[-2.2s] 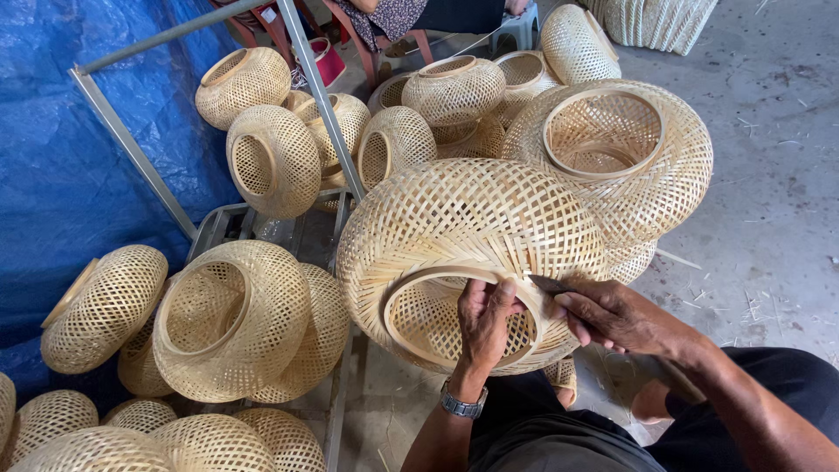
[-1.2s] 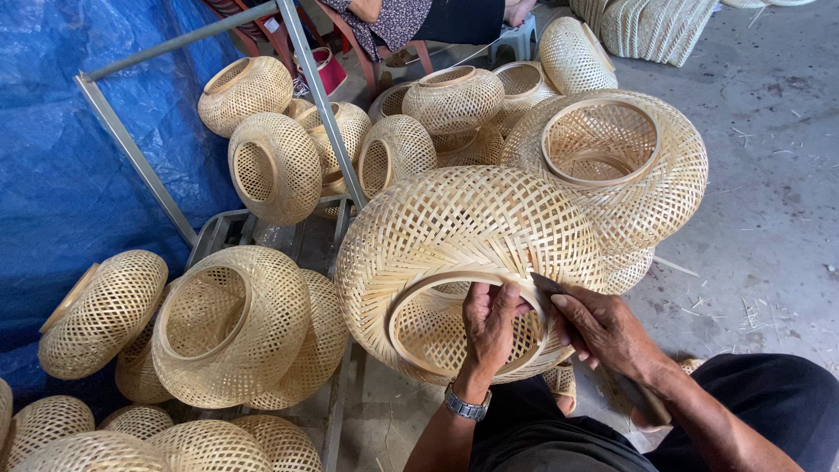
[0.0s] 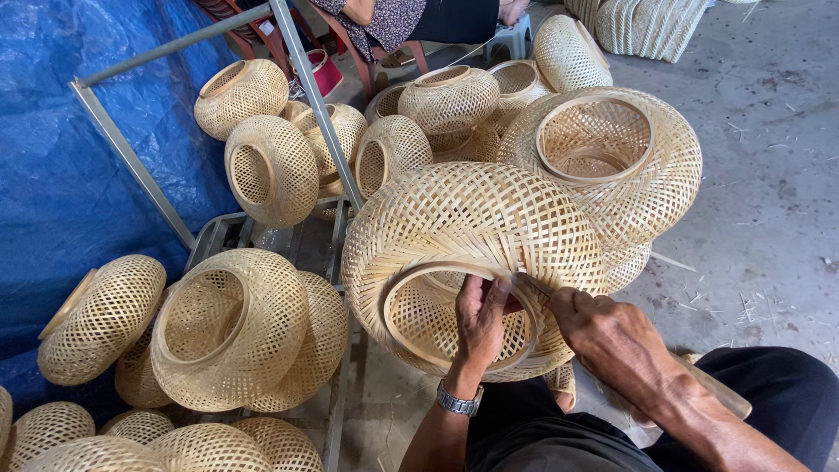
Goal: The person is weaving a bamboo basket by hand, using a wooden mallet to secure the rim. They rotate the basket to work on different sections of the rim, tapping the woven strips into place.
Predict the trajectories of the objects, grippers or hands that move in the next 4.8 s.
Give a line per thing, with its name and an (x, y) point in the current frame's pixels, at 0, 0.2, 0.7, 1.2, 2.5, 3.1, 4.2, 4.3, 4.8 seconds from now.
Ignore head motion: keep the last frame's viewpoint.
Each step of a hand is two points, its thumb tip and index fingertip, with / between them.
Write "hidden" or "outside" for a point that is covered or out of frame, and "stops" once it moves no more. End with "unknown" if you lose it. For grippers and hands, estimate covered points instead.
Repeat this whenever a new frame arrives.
knife with long wooden handle: (632, 345) (634, 339) (607, 329) (618, 345) (617, 362) (620, 351) (594, 348) (587, 348) (581, 353)
right hand: (580, 312)/(573, 301) (586, 309)/(566, 290) (549, 299)/(537, 289) (570, 316)/(563, 299) (566, 328)/(566, 318) (575, 323)/(571, 304) (554, 309)/(552, 303) (552, 311)/(554, 301) (550, 307)/(551, 325)

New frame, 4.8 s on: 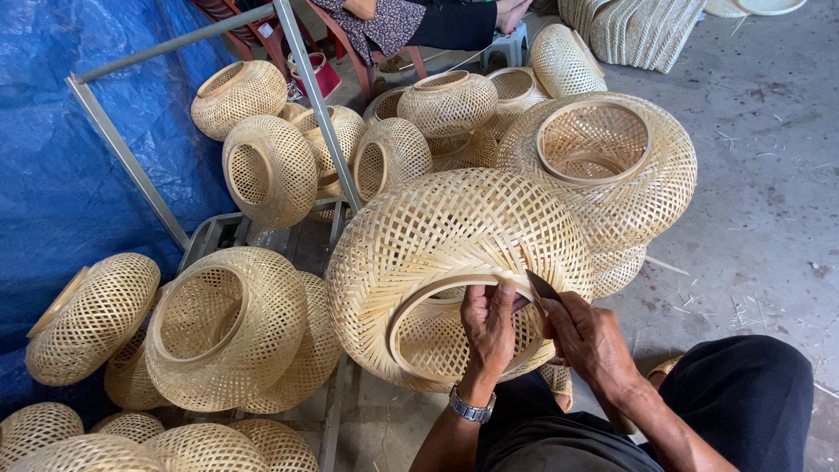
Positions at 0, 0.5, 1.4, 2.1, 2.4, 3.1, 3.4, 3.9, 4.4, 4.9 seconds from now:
round woven bamboo basket: (459, 275) (458, 275) (470, 272) (465, 272) (465, 273) (474, 277) (487, 274) (482, 276) (474, 275) (465, 275)
knife with long wooden handle: (579, 351) (580, 343) (613, 302) (596, 325) (595, 339) (659, 233) (654, 220) (677, 208) (662, 287) (572, 364)
left hand: (505, 288)/(509, 274) (495, 285)/(497, 268) (495, 292)/(499, 273) (489, 282)/(488, 277) (487, 281)/(485, 275) (510, 292)/(503, 282) (512, 293)/(508, 279) (522, 293)/(517, 291) (506, 287)/(503, 288) (501, 291)/(500, 291)
right hand: (548, 306)/(549, 324) (541, 303)/(546, 317) (557, 298)/(556, 314) (546, 300)/(528, 294) (542, 304)/(534, 317) (556, 261)/(551, 252) (553, 268)/(575, 263) (577, 265)/(598, 262) (607, 269)/(604, 244) (529, 357)/(524, 291)

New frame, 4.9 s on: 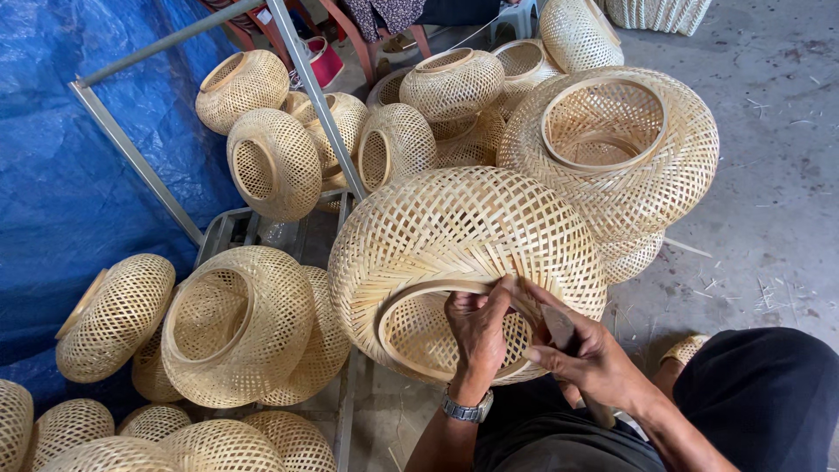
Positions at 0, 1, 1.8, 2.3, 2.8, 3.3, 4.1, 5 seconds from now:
knife with long wooden handle: (577, 364) (592, 356) (557, 373) (564, 372) (564, 371) (624, 349) (612, 357) (555, 360)
left hand: (504, 289)/(503, 288) (492, 277)/(494, 273) (504, 280)/(504, 263) (499, 273)/(503, 271) (495, 271)/(495, 270) (498, 278)/(484, 264) (495, 269)/(491, 265) (492, 271)/(485, 252)
right hand: (532, 357)/(528, 288) (548, 337)/(545, 287) (512, 360)/(510, 281) (516, 364)/(509, 285) (523, 364)/(518, 300) (587, 321)/(577, 293) (564, 328)/(571, 272) (511, 347)/(506, 272)

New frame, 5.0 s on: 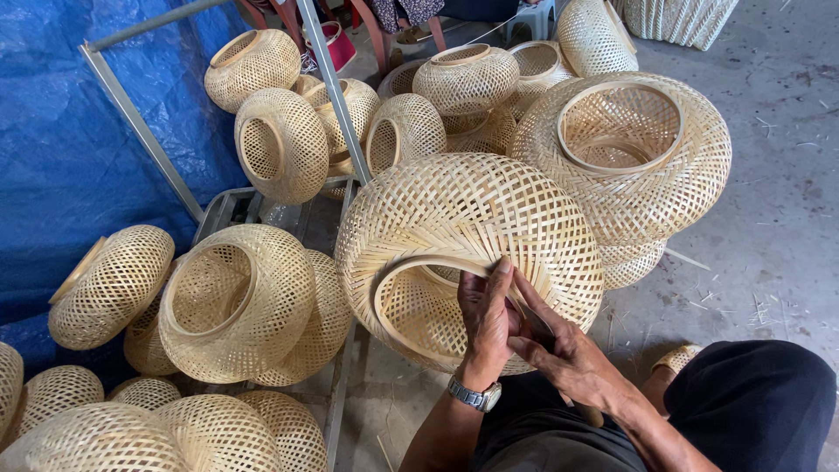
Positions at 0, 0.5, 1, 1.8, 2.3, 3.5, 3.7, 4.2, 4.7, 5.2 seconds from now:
round woven bamboo basket: (468, 261) (468, 261) (466, 261) (460, 250) (473, 243) (478, 242) (479, 243) (476, 244) stops
knife with long wooden handle: (560, 359) (561, 360) (594, 361) (609, 347) (626, 346) (565, 338) (563, 340) (569, 346) (578, 352) (570, 353)
left hand: (501, 267)/(496, 248) (500, 269)/(498, 259) (497, 266)/(493, 258) (498, 257)/(487, 242) (501, 262)/(499, 258) (502, 264)/(505, 259) (502, 265)/(504, 261) (492, 264)/(487, 256) (493, 243)/(489, 237) (491, 250)/(486, 243)
right hand: (517, 344)/(516, 269) (515, 348)/(516, 278) (542, 344)/(541, 291) (556, 315)/(570, 263) (575, 309)/(596, 264) (519, 328)/(527, 260) (517, 331)/(528, 260) (522, 337)/(530, 266) (530, 341)/(531, 278) (522, 345)/(525, 274)

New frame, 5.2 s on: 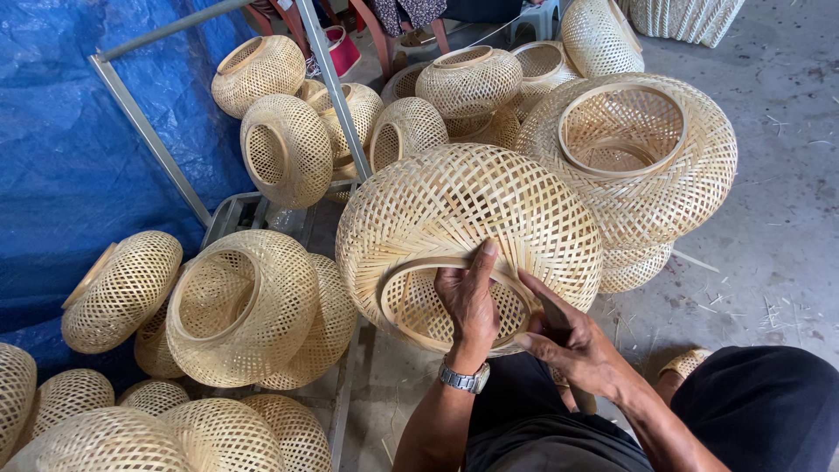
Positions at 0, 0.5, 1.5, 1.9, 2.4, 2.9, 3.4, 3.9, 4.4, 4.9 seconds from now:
round woven bamboo basket: (468, 248) (469, 250) (469, 251) (470, 253) (468, 250) (470, 246) (463, 248) (448, 252) stops
knife with long wooden handle: (568, 354) (557, 344) (552, 354) (552, 351) (552, 345) (556, 354) (546, 355) (584, 368) (590, 351) (585, 343)
left hand: (488, 252)/(483, 244) (492, 255)/(487, 249) (496, 252)/(495, 249) (497, 256)/(496, 250) (499, 255)/(493, 250) (493, 245)/(489, 240) (493, 244)/(492, 240) (474, 239)/(468, 233) (487, 235)/(481, 231) (493, 236)/(491, 234)
right hand: (519, 346)/(522, 275) (508, 340)/(512, 265) (507, 347)/(519, 268) (508, 337)/(515, 259) (508, 336)/(513, 261) (510, 344)/(512, 270) (510, 351)/(509, 267) (544, 338)/(531, 297) (541, 307)/(538, 284) (528, 304)/(545, 305)

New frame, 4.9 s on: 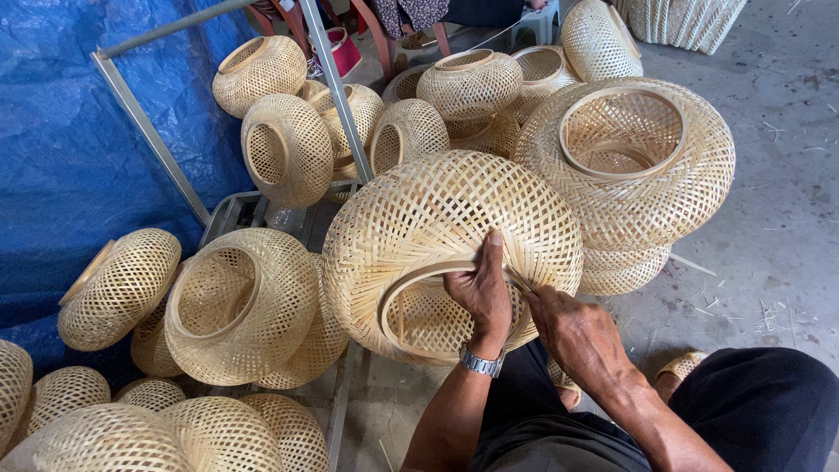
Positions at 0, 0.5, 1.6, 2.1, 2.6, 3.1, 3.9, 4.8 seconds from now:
knife with long wooden handle: (585, 344) (581, 342) (575, 327) (589, 326) (561, 338) (584, 319) (563, 348) (547, 352)
right hand: (529, 305)/(545, 306) (532, 301)/(544, 298) (529, 281)/(514, 267) (538, 277)/(529, 301) (524, 283)/(512, 269) (526, 278)/(518, 280) (525, 317)/(518, 276) (502, 323)/(504, 263)

